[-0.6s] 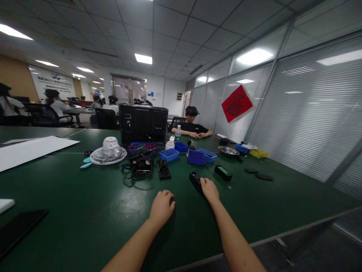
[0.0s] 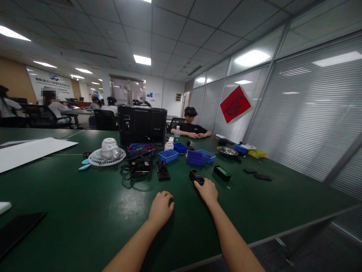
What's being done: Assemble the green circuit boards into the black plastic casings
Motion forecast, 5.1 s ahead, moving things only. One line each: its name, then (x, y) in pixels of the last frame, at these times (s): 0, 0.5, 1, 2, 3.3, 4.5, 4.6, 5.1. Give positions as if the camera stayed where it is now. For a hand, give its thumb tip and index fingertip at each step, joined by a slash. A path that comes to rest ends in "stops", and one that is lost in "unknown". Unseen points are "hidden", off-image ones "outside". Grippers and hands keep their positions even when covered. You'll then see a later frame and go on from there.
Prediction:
black plastic casing: (197, 178) (190, 173) (182, 181) (184, 183) (174, 185) stops
green circuit board: (197, 179) (197, 181) (197, 181) (197, 181) (196, 183) (190, 182) (191, 182) (175, 174)
left hand: (172, 203)/(174, 199) (172, 203)/(174, 199) (172, 203)/(174, 199) (182, 198)/(185, 186) (167, 196)/(169, 193) (168, 195)/(169, 189) stops
right hand: (196, 181)/(203, 181) (196, 182)/(197, 171) (184, 191)/(180, 186) (209, 180)/(207, 179) (198, 179)/(200, 184) (189, 187)/(196, 181) (189, 188)/(195, 184) (179, 180)/(180, 172)

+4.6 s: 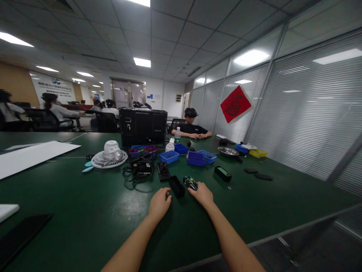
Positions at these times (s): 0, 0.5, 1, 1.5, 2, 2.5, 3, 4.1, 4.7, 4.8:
black plastic casing: (176, 187) (176, 187) (176, 187) (173, 189) (171, 185) (171, 185) (172, 185) (161, 193) (118, 197) (115, 197)
green circuit board: (191, 183) (177, 176) (172, 180) (174, 179) (173, 178) (172, 180) (173, 183) (161, 192) (116, 196) (113, 195)
left hand: (169, 197)/(170, 191) (170, 199)/(172, 189) (170, 199)/(173, 191) (170, 199)/(173, 193) (170, 199)/(173, 193) (171, 200)/(172, 188) (171, 200)/(171, 189) (157, 202)/(157, 193) (116, 207)/(112, 200) (115, 205)/(107, 195)
right hand: (189, 189)/(195, 185) (179, 182)/(180, 173) (174, 186)/(173, 176) (175, 181)/(177, 176) (174, 183)/(176, 175) (173, 184)/(175, 177) (173, 184)/(176, 180) (175, 187)/(174, 193) (174, 191)/(173, 195) (174, 191)/(173, 196)

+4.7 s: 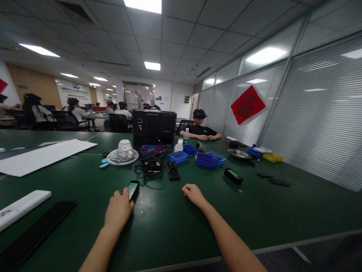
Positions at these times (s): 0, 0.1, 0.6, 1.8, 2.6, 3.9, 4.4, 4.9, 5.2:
black plastic casing: (133, 191) (130, 191) (128, 190) (181, 188) (197, 182) (209, 182) (214, 170) (191, 180) (186, 182)
green circuit board: (132, 190) (129, 188) (128, 189) (182, 186) (200, 180) hidden (209, 181) stops
left hand: (132, 200)/(128, 193) (130, 198)/(124, 188) (132, 198)/(122, 196) (183, 207)/(178, 190) (178, 203)/(176, 193) stops
right hand: (184, 189)/(183, 194) (184, 189)/(183, 194) (183, 190)/(183, 194) (179, 189)/(181, 180) (199, 181)/(202, 181) (212, 177)/(216, 180) (212, 175)/(218, 172) (194, 190)/(190, 183) (189, 187)/(189, 180)

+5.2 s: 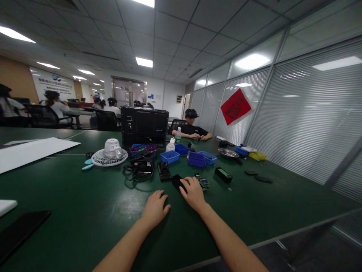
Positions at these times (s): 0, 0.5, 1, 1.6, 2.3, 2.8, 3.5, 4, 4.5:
green circuit board: (202, 181) (200, 178) (195, 181) (193, 181) (197, 181) (181, 175) (180, 177) (179, 179) (177, 183)
left hand: (169, 205)/(168, 196) (169, 205)/(168, 196) (169, 206)/(168, 196) (169, 206)/(168, 196) (169, 205)/(168, 196) (168, 205)/(168, 196) (169, 205)/(168, 196) (168, 205)/(168, 196) (169, 202)/(165, 188)
right hand: (181, 188)/(181, 180) (197, 177)/(203, 174) (194, 183)/(199, 180) (194, 183)/(198, 187) (198, 184)/(202, 183) (181, 178)/(186, 177) (179, 181)/(185, 178) (178, 183)/(183, 178) (176, 186)/(180, 182)

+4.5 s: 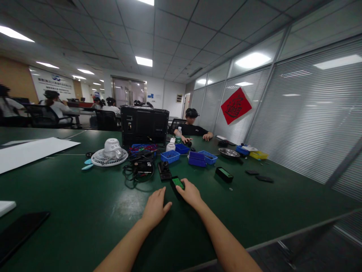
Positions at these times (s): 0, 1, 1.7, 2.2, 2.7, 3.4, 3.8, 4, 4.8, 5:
black plastic casing: (177, 187) (127, 197) (112, 190) (152, 197) (173, 194) (192, 183) (193, 183) (193, 181) (202, 181) (202, 180)
green circuit board: (178, 184) (127, 197) (111, 190) (153, 196) (175, 192) hidden hidden hidden hidden hidden
left hand: (170, 203)/(166, 188) (125, 207)/(124, 191) (116, 193)/(103, 187) (157, 210)/(147, 190) (171, 203)/(163, 188) (162, 203)/(158, 189) (162, 204)/(159, 190) stops
right hand: (177, 186)/(180, 182) (172, 187)/(172, 194) (171, 187)/(170, 194) (171, 188)/(171, 195) (172, 190)/(174, 181) (195, 181)/(194, 179) (196, 180)/(198, 180) (192, 182)/(196, 177) (208, 175)/(208, 181) (202, 179)/(208, 180)

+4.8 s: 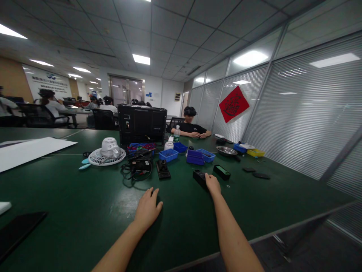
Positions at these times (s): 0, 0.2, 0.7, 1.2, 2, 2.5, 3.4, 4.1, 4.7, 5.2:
black plastic casing: (200, 178) (200, 177) (201, 167) (188, 178) (184, 181) (184, 181) (184, 181) (184, 181) (180, 179) (180, 181)
green circuit board: hidden hidden (200, 179) (200, 179) (200, 179) (197, 177) (200, 172) (182, 171) (181, 173) (179, 179)
right hand: (206, 173)/(205, 179) (199, 176)/(206, 178) (199, 171)/(205, 167) (192, 182)/(185, 175) (207, 170)/(205, 171) (198, 178)/(201, 180) (197, 173)/(199, 175) (183, 174)/(186, 171) (180, 176)/(185, 175) (174, 182)/(181, 181)

